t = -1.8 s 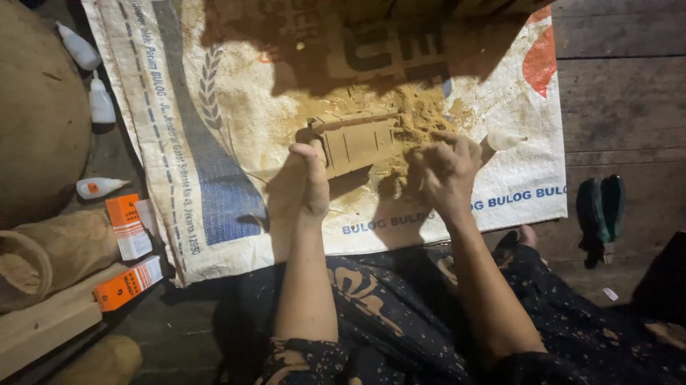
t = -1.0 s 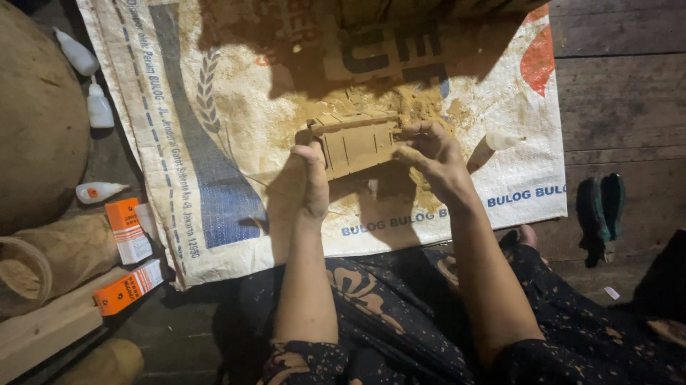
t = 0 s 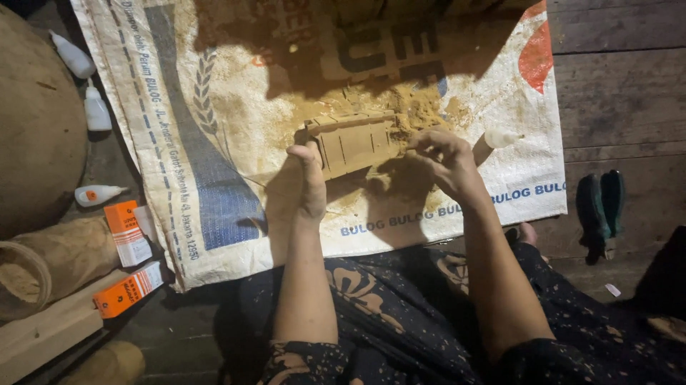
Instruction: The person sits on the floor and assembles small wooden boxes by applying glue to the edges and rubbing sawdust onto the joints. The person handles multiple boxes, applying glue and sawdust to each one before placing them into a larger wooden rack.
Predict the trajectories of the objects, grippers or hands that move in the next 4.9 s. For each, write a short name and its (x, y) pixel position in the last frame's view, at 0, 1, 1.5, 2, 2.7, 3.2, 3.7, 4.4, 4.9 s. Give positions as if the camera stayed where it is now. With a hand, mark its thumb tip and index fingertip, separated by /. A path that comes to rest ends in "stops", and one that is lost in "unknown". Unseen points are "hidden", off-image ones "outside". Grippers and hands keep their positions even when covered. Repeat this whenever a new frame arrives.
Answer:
left hand: (310, 153)/(328, 155) (318, 148)/(336, 154) (308, 145)/(325, 159) (312, 146)/(327, 159) (322, 152)/(326, 150) (306, 158)/(323, 146) (293, 151)/(330, 124) (310, 140)/(341, 124) (297, 152)/(331, 126)
right hand: (413, 159)/(408, 151) (393, 146)/(402, 125) (419, 154)/(424, 155) (388, 160)/(400, 147) (397, 145)/(410, 121) (418, 156)/(421, 163) (364, 169)/(358, 165) (424, 155)/(422, 158) (373, 154)/(375, 167)

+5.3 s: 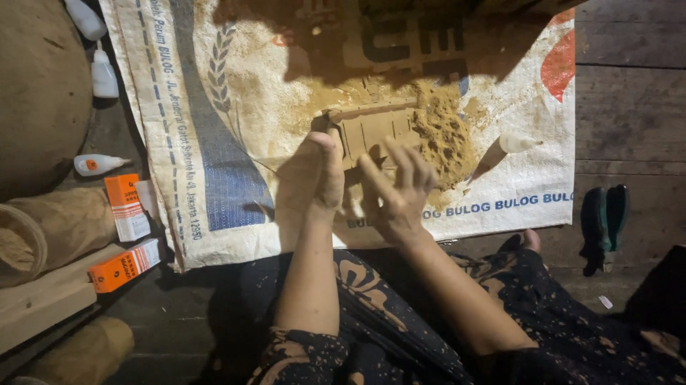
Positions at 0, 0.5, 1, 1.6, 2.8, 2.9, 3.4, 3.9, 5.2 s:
white glue bottle: (518, 142) (518, 142) (518, 142) (518, 142) (518, 142) (518, 142) (518, 142) (518, 142) (497, 144)
left hand: (313, 145)/(340, 112) (315, 136)/(348, 103) (313, 136)/(351, 110) (315, 137)/(346, 102) (345, 136)/(354, 99) (347, 133)/(358, 97) (329, 140)/(351, 107) (314, 143)/(347, 110) (334, 133)/(373, 112)
right hand: (370, 169)/(359, 162) (391, 170)/(385, 169) (418, 152)/(418, 161) (367, 173)/(360, 166) (392, 167)/(397, 152) (391, 164)/(398, 144) (411, 163)/(418, 152) (358, 181)/(360, 158) (487, 145)/(496, 132)

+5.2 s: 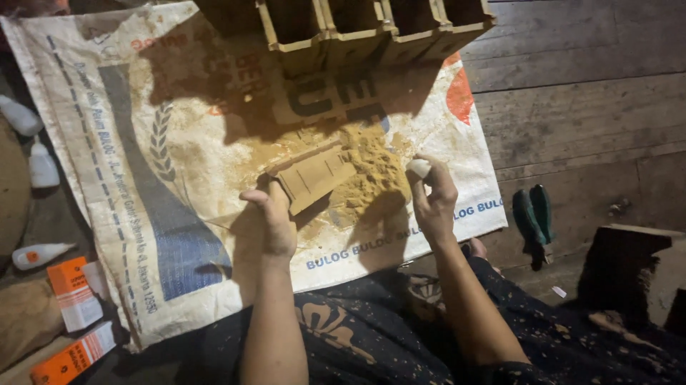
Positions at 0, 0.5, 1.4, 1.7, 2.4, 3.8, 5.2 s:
white glue bottle: (419, 168) (330, 212) (316, 221) (315, 222) (312, 225) (322, 221) (345, 202)
left hand: (267, 183)/(304, 158) (242, 182)/(279, 155) (248, 187)/(284, 154) (254, 186)/(285, 157) (248, 189)/(286, 155) (255, 185)/(289, 162) (246, 190)/(283, 156)
right hand: (411, 170)/(416, 158) (337, 216)/(337, 205) (327, 223)/(322, 217) (326, 225)/(322, 218) (323, 225)/(318, 220) (333, 221)/(328, 218) (356, 206)/(349, 200)

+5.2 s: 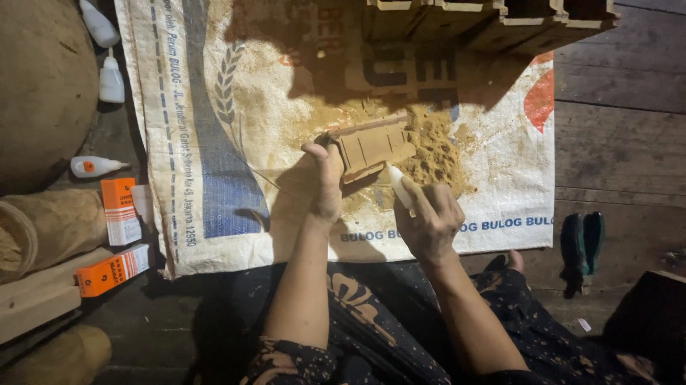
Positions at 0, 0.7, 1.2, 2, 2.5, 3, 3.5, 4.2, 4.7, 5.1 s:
small wooden box: (369, 149) (369, 147) (369, 148) (370, 148) (368, 148) (379, 165) (356, 162) (324, 195) (362, 225) (351, 211)
white glue bottle: (399, 185) (411, 180) (420, 178) (419, 179) (426, 174) (513, 170) (514, 181) (504, 180) (499, 174) (499, 174)
left hand: (304, 150)/(343, 124) (309, 151)/(348, 124) (307, 153)/(342, 122) (307, 152)/(345, 121) (305, 152)/(337, 135) (382, 179)/(357, 176) (364, 199)/(340, 180) (318, 209)/(301, 191) (326, 237)/(343, 214) (299, 243)/(330, 223)
right hand: (406, 191)/(402, 184) (414, 185)/(414, 178) (420, 180)/(422, 175) (421, 182)/(422, 175) (427, 179)/(429, 172) (504, 174)/(520, 171) (506, 183)/(522, 181) (502, 189)/(516, 180) (573, 203)/(618, 196) (582, 193)/(615, 181)

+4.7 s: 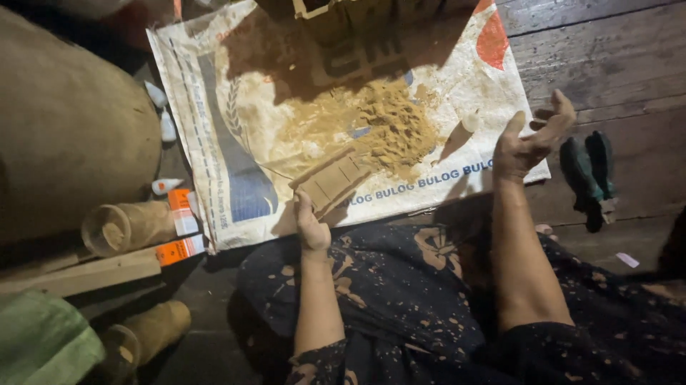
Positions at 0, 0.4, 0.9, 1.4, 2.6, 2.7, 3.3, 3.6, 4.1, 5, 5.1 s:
small wooden box: (331, 181) (320, 171) (319, 168) (317, 148) (323, 148) (322, 147) (332, 147) (332, 145) (339, 149) (342, 142) (341, 142)
left hand: (298, 191)/(318, 177) (278, 199)/(309, 186) (274, 192)/(286, 172) (345, 181)/(334, 152) (308, 146)/(301, 122) (313, 148)/(300, 120) (337, 149)/(309, 118) (339, 153)/(309, 116) (335, 161)/(322, 119) (335, 154)/(321, 121) (336, 154)/(320, 120)
right hand: (523, 118)/(553, 95) (510, 103)/(520, 78) (457, 111)/(450, 98) (408, 125)/(402, 120) (411, 139)/(411, 130) (401, 143)/(401, 137) (369, 132)/(370, 127) (366, 130)/(366, 129) (339, 133)/(339, 133) (342, 147)/(325, 140) (345, 143)/(327, 132)

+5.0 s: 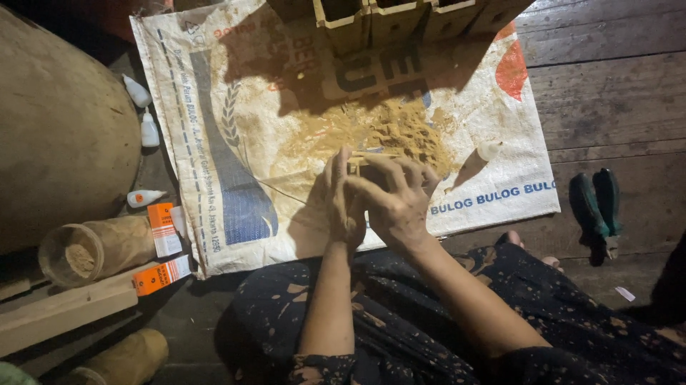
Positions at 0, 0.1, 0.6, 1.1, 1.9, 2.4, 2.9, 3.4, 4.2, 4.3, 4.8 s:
small wooden box: (367, 175) (366, 176) (368, 174) (359, 179) (352, 177) (351, 176) (352, 176) (355, 179) stops
left hand: (359, 188)/(343, 150) (360, 189)/(344, 149) (366, 216)/(342, 151) (374, 212)/(336, 148) (367, 204)/(325, 149) (367, 202)/(322, 151) (367, 202)/(321, 151) (370, 206)/(327, 151) (372, 207)/(333, 150) stops
right hand: (368, 182)/(351, 175) (372, 178)/(354, 166) (369, 179)/(349, 163) (413, 177)/(414, 176) (390, 190)/(392, 189) (397, 191)/(385, 188) (408, 194)/(393, 192) (417, 184)/(419, 185) (388, 191)/(390, 179) (389, 192)/(390, 178) (416, 181)/(418, 176)

